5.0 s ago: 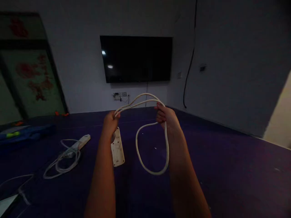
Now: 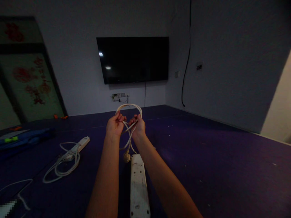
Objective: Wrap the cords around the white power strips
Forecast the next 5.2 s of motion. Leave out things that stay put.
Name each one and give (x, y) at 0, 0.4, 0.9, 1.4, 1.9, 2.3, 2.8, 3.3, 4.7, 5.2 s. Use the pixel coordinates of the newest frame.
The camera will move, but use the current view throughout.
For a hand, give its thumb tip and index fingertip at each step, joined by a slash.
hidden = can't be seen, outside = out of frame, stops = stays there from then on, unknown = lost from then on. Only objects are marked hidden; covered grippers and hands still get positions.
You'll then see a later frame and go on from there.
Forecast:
white power strip with cord: (139, 184) (140, 185) (141, 184) (141, 185) (140, 184) (141, 184) (137, 185) (137, 185) (128, 186) (122, 182)
left hand: (120, 113)/(119, 113) (119, 112)/(120, 111) (127, 136)/(125, 122) (125, 123)/(121, 124) (118, 113)/(123, 112) (122, 118)/(122, 112) (123, 122)/(120, 109) (121, 116)/(121, 117) (87, 107)/(97, 112) (107, 121)/(105, 114)
right hand: (138, 115)/(135, 117) (139, 120)/(133, 124) (149, 116)/(143, 120) (146, 116)/(140, 119) (131, 118)/(129, 121) (132, 117)/(128, 122) (132, 119)/(128, 123) (131, 116)/(127, 123) unknown

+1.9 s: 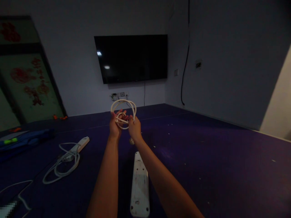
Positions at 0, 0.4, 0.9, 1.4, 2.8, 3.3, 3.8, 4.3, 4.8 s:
white power strip with cord: (140, 183) (140, 183) (137, 184) (136, 184) (128, 186) (122, 181) (121, 181) (124, 183) (121, 184)
left hand: (117, 112)/(122, 111) (121, 118)/(121, 111) (123, 122)/(119, 109) (120, 115)/(120, 116) (85, 107)/(95, 112) (105, 120)/(104, 113) (103, 118)/(103, 120) (94, 140)/(92, 140) (109, 199)/(103, 163)

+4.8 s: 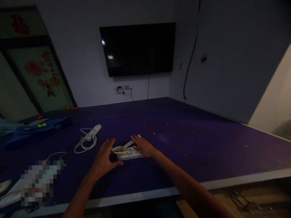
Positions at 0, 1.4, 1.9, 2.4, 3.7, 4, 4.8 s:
white power strip with cord: (130, 153) (104, 132) stops
left hand: (123, 160)/(117, 141) (123, 130)/(117, 124) unknown
right hand: (133, 147)/(130, 138) (142, 136)/(140, 133) (142, 138)/(135, 132) (139, 136)/(132, 133) (143, 134)/(138, 131) (147, 132)/(142, 129) (144, 134)/(138, 130)

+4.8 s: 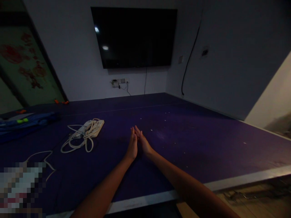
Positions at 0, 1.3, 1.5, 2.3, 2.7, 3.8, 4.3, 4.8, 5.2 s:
white power strip with cord: (93, 130) (93, 130) (93, 130) (93, 130) (93, 130) (93, 130) (95, 127) (96, 127) (115, 127)
left hand: (135, 133)/(133, 127) (134, 135)/(128, 128) (140, 137)/(134, 128) (122, 133)/(120, 131) (124, 134)/(123, 132) (125, 134)/(124, 133) (108, 124)/(96, 121) (102, 129)/(93, 123) (120, 128)/(113, 118)
right hand: (141, 131)/(135, 126) (152, 125)/(138, 125) (151, 126)/(137, 126) (146, 126)/(145, 136) (144, 128)/(144, 137) stops

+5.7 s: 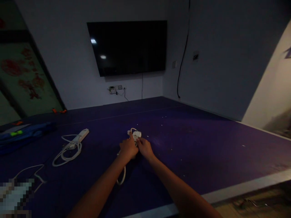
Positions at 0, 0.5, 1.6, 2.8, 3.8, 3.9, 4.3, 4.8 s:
white power strip with cord: (132, 144) (133, 144) (125, 145) (119, 154) stops
left hand: (136, 145)/(130, 134) (131, 126)/(126, 123) (111, 120)/(108, 117) (127, 116)/(126, 114) (120, 115)/(118, 121) (120, 114)/(117, 121) (118, 114)/(115, 120) (122, 116)/(117, 117)
right hand: (137, 139)/(135, 139) (141, 134)/(138, 139) (124, 141)/(119, 138) (125, 109)/(127, 109) (127, 102)/(127, 105) (127, 103)/(126, 104) (127, 110)/(123, 106) (127, 116)/(123, 106)

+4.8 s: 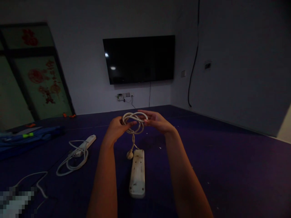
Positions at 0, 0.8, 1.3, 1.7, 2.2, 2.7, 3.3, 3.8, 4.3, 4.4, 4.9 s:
left hand: (137, 123)/(130, 123) (135, 121)/(129, 122) (135, 118)/(130, 123) (135, 119)/(130, 123) (128, 114)/(128, 124) (125, 115)/(125, 123) (130, 117)/(127, 122) (131, 119)/(126, 122) (132, 121)/(127, 122) (134, 121)/(129, 123) (132, 125)/(127, 121)
right hand: (143, 123)/(138, 112) (140, 127)/(135, 112) (140, 125)/(136, 114) (140, 125)/(136, 115) (137, 120)/(135, 113) (130, 124)/(130, 116) (127, 123)/(130, 120) (127, 127)/(131, 112) (131, 125)/(132, 118) (133, 124)/(134, 122) (143, 120)/(139, 117)

